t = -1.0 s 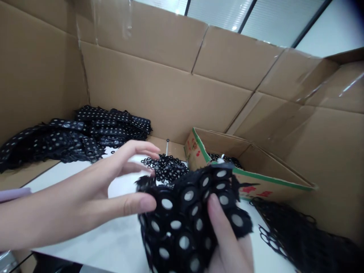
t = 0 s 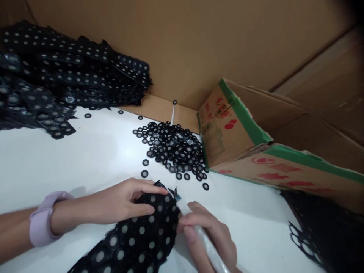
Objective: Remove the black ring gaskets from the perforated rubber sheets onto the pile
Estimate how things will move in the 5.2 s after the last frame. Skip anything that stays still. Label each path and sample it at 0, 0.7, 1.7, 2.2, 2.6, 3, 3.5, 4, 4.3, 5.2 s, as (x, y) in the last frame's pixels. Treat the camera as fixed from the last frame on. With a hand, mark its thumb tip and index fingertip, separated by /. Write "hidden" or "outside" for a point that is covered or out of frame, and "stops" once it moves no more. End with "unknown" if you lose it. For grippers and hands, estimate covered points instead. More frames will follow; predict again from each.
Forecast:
black perforated rubber sheet: (136, 241) (144, 232) (134, 244) (137, 252) (135, 255) (133, 258) (138, 259) (134, 249) (137, 243) (132, 244)
long white-handled knife: (204, 239) (190, 229) (189, 244) (187, 252) (237, 233) (206, 271) (183, 272) (207, 266) (200, 259) (204, 260)
left hand: (159, 209)/(172, 196) (161, 214)/(173, 194) (156, 214)/(170, 187) (154, 217)/(173, 196) (152, 220)/(161, 200) (150, 223)/(159, 209) (153, 235)/(166, 219) (149, 218)/(156, 198) (141, 219)/(155, 201) (141, 222)/(149, 204)
right hand: (187, 224)/(181, 220) (171, 213)/(172, 216) (164, 216)/(165, 223) (162, 210)/(161, 222) (184, 206)/(189, 228) (160, 223)/(162, 240) (151, 220)/(150, 239) (159, 221)/(161, 238) (154, 219)/(157, 236) (155, 224)/(157, 235)

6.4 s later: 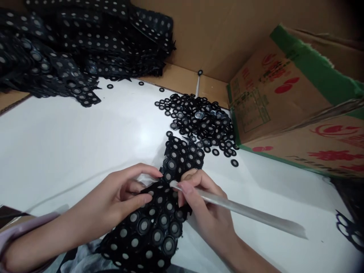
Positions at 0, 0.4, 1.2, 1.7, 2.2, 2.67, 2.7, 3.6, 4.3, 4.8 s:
black perforated rubber sheet: (162, 203) (159, 207) (161, 203) (159, 203) (160, 202) (157, 199) (157, 200) (156, 208) (150, 217) (151, 215)
long white-handled knife: (236, 208) (224, 248) (197, 243) (209, 249) (184, 249) (236, 243) (233, 251) (175, 270) outside outside
left hand: (153, 194)/(159, 179) (153, 195)/(163, 189) (153, 207)/(165, 186) (150, 211)/(163, 177) (149, 214)/(165, 182) (142, 208)/(149, 192) (142, 210)/(148, 195) (140, 244)/(155, 206) (127, 250)/(147, 215) (127, 247)/(146, 217)
right hand: (180, 180)/(184, 198) (169, 202)/(177, 212) (160, 198)/(163, 210) (164, 214)/(172, 226) (156, 207)/(158, 223) (170, 212)/(179, 228) (168, 215)/(178, 230) (150, 218)/(148, 235) (145, 253)/(152, 272) (144, 249)/(150, 268)

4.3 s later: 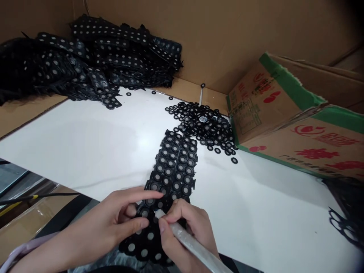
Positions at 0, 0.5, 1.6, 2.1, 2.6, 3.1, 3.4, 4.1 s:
long white-handled knife: (196, 249) (197, 248) (187, 264) (174, 266) (175, 272) outside outside outside
left hand: (149, 219)/(161, 197) (148, 218)/(160, 200) (138, 226)/(150, 201) (141, 228)/(154, 203) (132, 244)/(145, 206) (129, 238)/(144, 213) (133, 240)/(145, 213) (131, 242)/(145, 214)
right hand: (164, 219)/(171, 232) (163, 218)/(168, 230) (156, 230)/(161, 246) (151, 227)/(152, 242) unknown

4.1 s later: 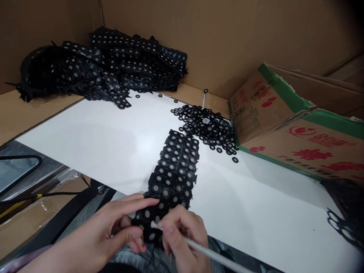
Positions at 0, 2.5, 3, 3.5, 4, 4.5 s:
black perforated rubber sheet: (172, 188) (171, 181) (182, 176) (174, 169) stops
long white-handled knife: (205, 251) hidden hidden (256, 176) (221, 166) (217, 162)
left hand: (141, 225)/(153, 202) (179, 150)/(178, 137) (174, 154)/(180, 135) (182, 141)/(183, 139) (181, 144)/(184, 141) (182, 148)/(186, 142)

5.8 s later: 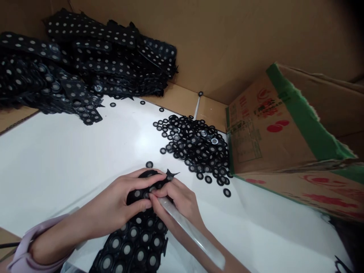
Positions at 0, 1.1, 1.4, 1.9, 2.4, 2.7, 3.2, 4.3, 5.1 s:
black perforated rubber sheet: (139, 234) (134, 237) (136, 235) (134, 233) (135, 234) (131, 232) (133, 230) (132, 230) (125, 234)
long white-handled knife: (188, 227) (187, 239) (189, 239) (189, 254) (172, 258) (201, 249) (187, 261) outside outside
left hand: (152, 198)/(169, 176) (142, 214)/(151, 190) (142, 213)/(149, 186) (138, 216)/(146, 197) (138, 230)/(149, 201) (137, 217)/(144, 195) (132, 225)/(142, 205) (125, 245)/(138, 214) (129, 218)/(136, 199)
right hand: (154, 195)/(154, 202) (152, 206)/(153, 213) (154, 207)/(155, 215) (150, 221)/(153, 230) (144, 216)/(144, 228) (153, 223)/(158, 235) (147, 228)/(150, 239) (142, 246)/(145, 259) (143, 245)/(145, 258)

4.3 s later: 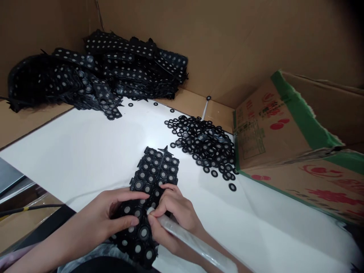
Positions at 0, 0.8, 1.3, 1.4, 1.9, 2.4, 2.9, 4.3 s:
black perforated rubber sheet: (146, 206) (140, 207) (142, 207) (142, 207) (143, 207) (142, 211) (141, 213) (137, 213)
long white-handled knife: (191, 240) (191, 243) (186, 240) (186, 240) (171, 243) (183, 253) (171, 254) (177, 264)
left hand: (140, 216)/(150, 195) (145, 194)/(149, 182) (140, 212)/(149, 195) (140, 212)/(150, 194) (141, 214)/(151, 196) (135, 224)/(146, 200) (139, 223)/(149, 199) (128, 245)/(140, 214)
right hand: (156, 216)/(159, 223) (157, 214)/(159, 220) (152, 215)/(153, 221) (151, 213)/(152, 221) (147, 211)/(147, 220) (149, 225)/(151, 235) (139, 221)/(138, 230) (143, 239)/(145, 250)

